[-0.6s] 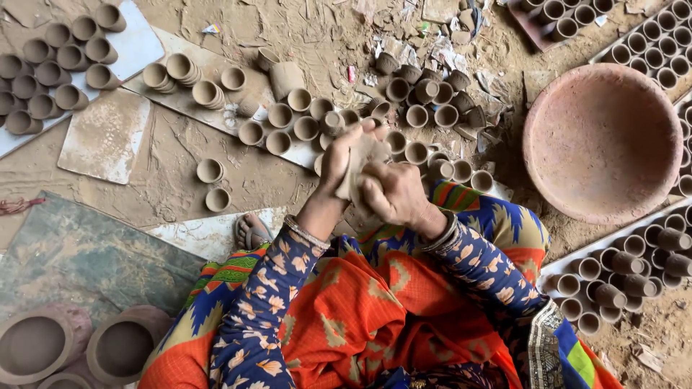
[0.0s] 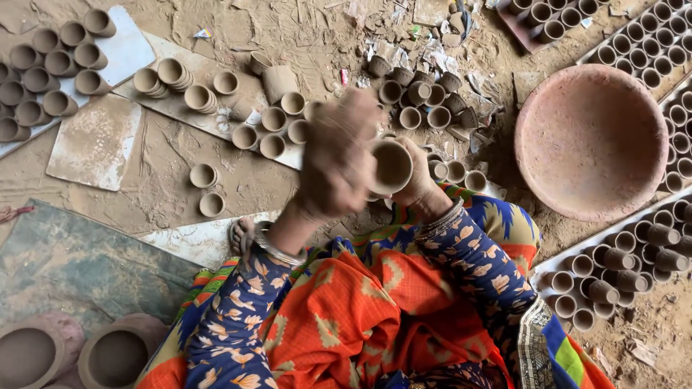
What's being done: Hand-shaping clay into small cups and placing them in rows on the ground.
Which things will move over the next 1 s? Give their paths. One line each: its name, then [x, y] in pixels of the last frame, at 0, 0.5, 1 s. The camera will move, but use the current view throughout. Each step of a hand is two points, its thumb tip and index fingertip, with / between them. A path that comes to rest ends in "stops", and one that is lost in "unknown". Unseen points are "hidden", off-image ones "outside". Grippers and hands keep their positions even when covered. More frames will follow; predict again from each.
small clay cup: [388, 166] [371, 180] [354, 193]
left hand: [365, 157]/[372, 111] [369, 159]/[372, 129] [425, 213]/[432, 186]
right hand: [401, 140]/[374, 142] [381, 141]/[388, 135] [410, 197]/[407, 179]

